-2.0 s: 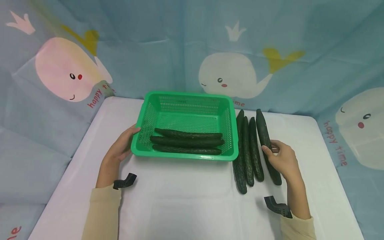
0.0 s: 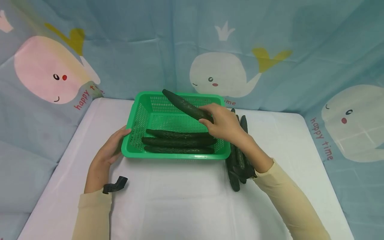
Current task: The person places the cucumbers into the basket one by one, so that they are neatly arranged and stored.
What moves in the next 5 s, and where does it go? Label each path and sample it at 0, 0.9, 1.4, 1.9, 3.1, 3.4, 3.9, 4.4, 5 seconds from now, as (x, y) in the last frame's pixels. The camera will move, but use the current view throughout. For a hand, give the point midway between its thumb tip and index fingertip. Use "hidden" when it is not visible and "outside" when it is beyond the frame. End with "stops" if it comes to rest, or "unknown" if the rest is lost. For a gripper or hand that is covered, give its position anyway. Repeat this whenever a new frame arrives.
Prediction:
dark green cucumber: (194, 112) (178, 116) stops
dark green cucumber: (245, 133) (245, 133) (245, 133) (245, 133) (245, 133) (245, 133) (245, 133) (245, 133) (247, 147)
right hand: (195, 115) (178, 118) (180, 116) (191, 120) (229, 129) (237, 132) (242, 138) (247, 142) (244, 145)

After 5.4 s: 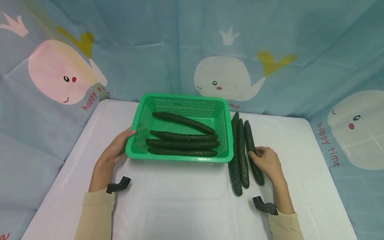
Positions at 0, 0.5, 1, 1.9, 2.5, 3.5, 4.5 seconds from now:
dark green cucumber: (252, 152) (253, 153) (255, 155) (256, 148) (242, 135) (207, 122) (186, 129)
right hand: (251, 152) (250, 152) (252, 154) (253, 147) (241, 136) (212, 125) (185, 110)

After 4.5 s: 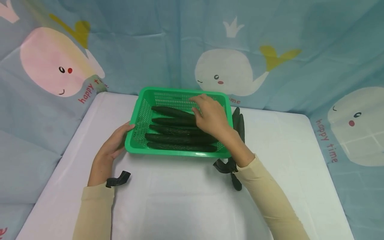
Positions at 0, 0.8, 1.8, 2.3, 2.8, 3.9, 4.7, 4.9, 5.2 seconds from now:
dark green cucumber: (242, 135) (242, 135) (242, 135) (242, 135) (242, 135) (243, 148) (246, 149) stops
right hand: (186, 105) (205, 115) (230, 124) (237, 130) (240, 136) (241, 143) (244, 144) (244, 148) (246, 147)

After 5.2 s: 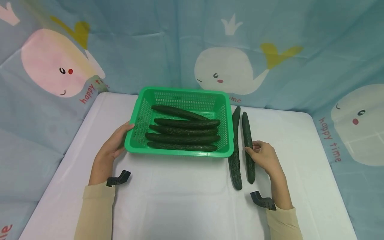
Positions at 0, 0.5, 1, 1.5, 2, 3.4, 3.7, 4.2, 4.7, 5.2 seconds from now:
dark green cucumber: (248, 147) (249, 142) (245, 129) (224, 118) (203, 114) (183, 107) stops
right hand: (246, 147) (247, 143) (245, 133) (231, 124) (212, 116) (186, 94) (193, 100) (204, 108) (215, 114) (225, 120)

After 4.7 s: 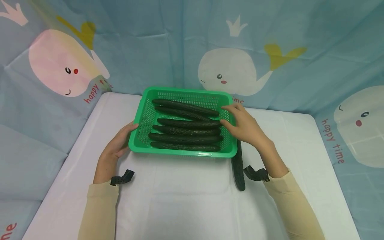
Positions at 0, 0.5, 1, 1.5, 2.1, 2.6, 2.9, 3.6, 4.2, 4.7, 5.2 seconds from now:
long dark green cucumber: (238, 149) (238, 149) (238, 149) (238, 149) (238, 149) (239, 149) (239, 149) (245, 151) (248, 152) stops
right hand: (218, 114) (228, 120) (237, 124) (240, 133) (240, 141) (234, 146) (235, 146) (243, 145) (246, 148) (246, 145) (246, 143)

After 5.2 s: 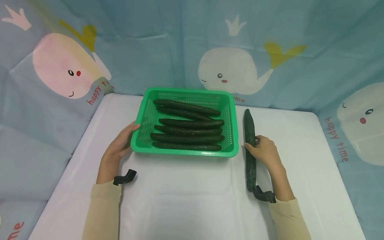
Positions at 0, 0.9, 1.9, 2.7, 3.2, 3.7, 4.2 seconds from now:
long dark green cucumber: (250, 150) (256, 152) (253, 136) (223, 115) (204, 114) (192, 113) (186, 132)
right hand: (248, 142) (252, 144) (249, 132) (220, 115) (195, 111) (185, 112) (192, 104)

